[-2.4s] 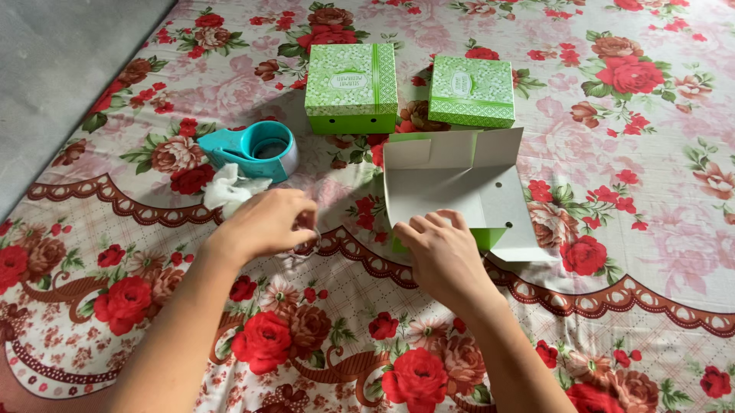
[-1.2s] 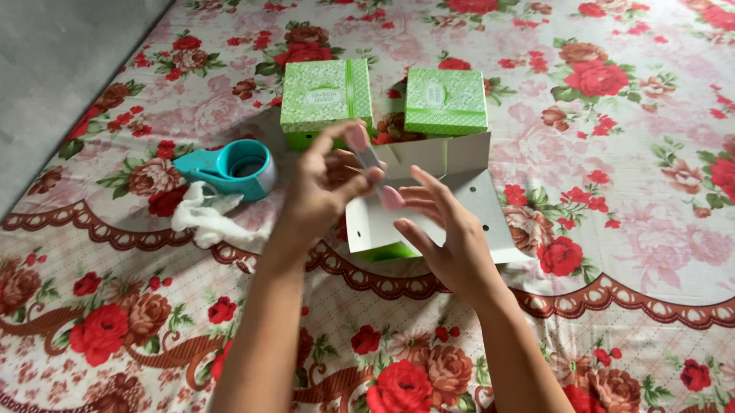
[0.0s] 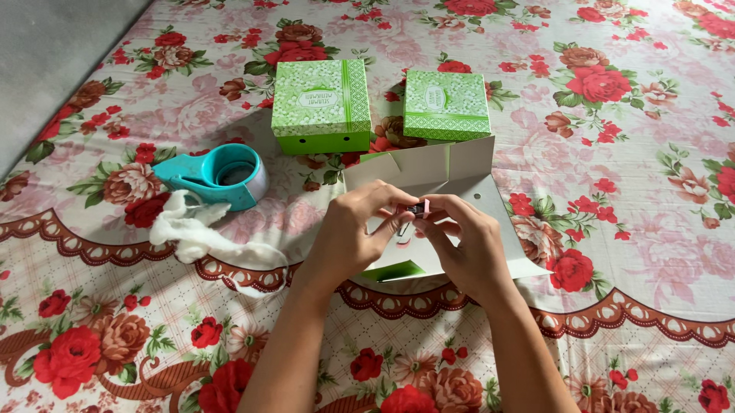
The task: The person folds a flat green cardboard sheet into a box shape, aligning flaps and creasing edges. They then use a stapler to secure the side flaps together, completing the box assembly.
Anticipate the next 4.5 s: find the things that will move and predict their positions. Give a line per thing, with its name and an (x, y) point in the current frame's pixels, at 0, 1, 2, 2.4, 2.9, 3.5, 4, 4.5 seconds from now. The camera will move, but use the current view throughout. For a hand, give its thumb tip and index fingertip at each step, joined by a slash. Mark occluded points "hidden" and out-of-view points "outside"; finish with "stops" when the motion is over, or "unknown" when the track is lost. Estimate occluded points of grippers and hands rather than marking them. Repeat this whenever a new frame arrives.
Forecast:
small pink metal stapler: (413, 213) (416, 204) (417, 205) (424, 215) (415, 207) (418, 200) (429, 206) (470, 201)
left hand: (409, 216)/(416, 198) (370, 184)/(379, 172) (409, 210)/(406, 193) (419, 220)/(420, 204) (405, 211)/(407, 193) (365, 184)/(365, 169) (414, 206)/(414, 173) (352, 194)/(330, 148)
right hand: (418, 223)/(419, 202) (455, 202)/(450, 190) (426, 212)/(429, 190) (425, 214)/(428, 202) (435, 217)/(434, 189) (469, 218)/(471, 201) (427, 215)/(431, 197) (470, 203)/(465, 192)

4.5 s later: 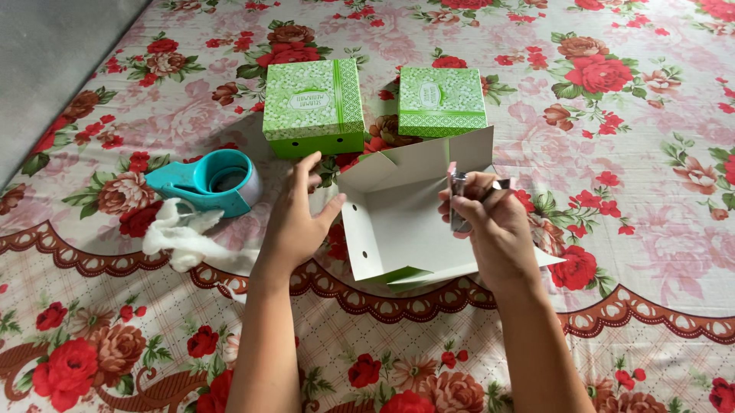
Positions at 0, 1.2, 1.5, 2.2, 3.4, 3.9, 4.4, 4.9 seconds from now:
green and white folding cardboard box sheet: (425, 215) (386, 198) (409, 197) (413, 185) (421, 231) (419, 235) (433, 228) (434, 225)
small pink metal stapler: (462, 197) (465, 210) (473, 233) (464, 214) (439, 308) (448, 214) (387, 174) (389, 176)
left hand: (343, 194)/(318, 149) (319, 193)/(302, 164) (368, 262)/(371, 239) (385, 229)/(383, 205) (363, 173)/(353, 183) (351, 183)/(355, 183) (351, 186)/(354, 180) (349, 183)/(349, 176)
right hand: (462, 199)/(457, 189) (448, 218)/(452, 199) (462, 244)/(467, 232) (452, 221)/(447, 191) (443, 330)/(397, 295) (422, 229)/(410, 205) (376, 181)/(378, 151) (373, 181)/(380, 155)

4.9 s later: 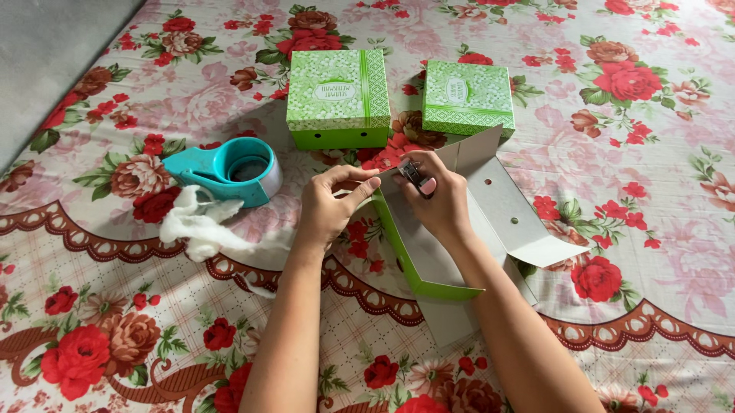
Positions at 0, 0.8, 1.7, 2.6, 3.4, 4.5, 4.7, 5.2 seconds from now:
small pink metal stapler: (416, 177) (437, 193) (444, 149) (394, 155) (384, 169) (387, 166) (386, 166) (393, 160)
left hand: (376, 181)/(375, 175) (403, 188)/(407, 169) (351, 179)/(348, 137) (376, 184)/(369, 180) (378, 188)/(371, 186) (380, 186)/(371, 185) (382, 186)/(374, 187) (384, 177)/(380, 162)
right hand: (398, 180)/(408, 154) (409, 189)/(416, 179) (440, 167)/(459, 122) (387, 163)/(399, 132) (388, 183)/(369, 151) (396, 182)/(377, 148) (395, 181)/(381, 149) (394, 179)/(389, 146)

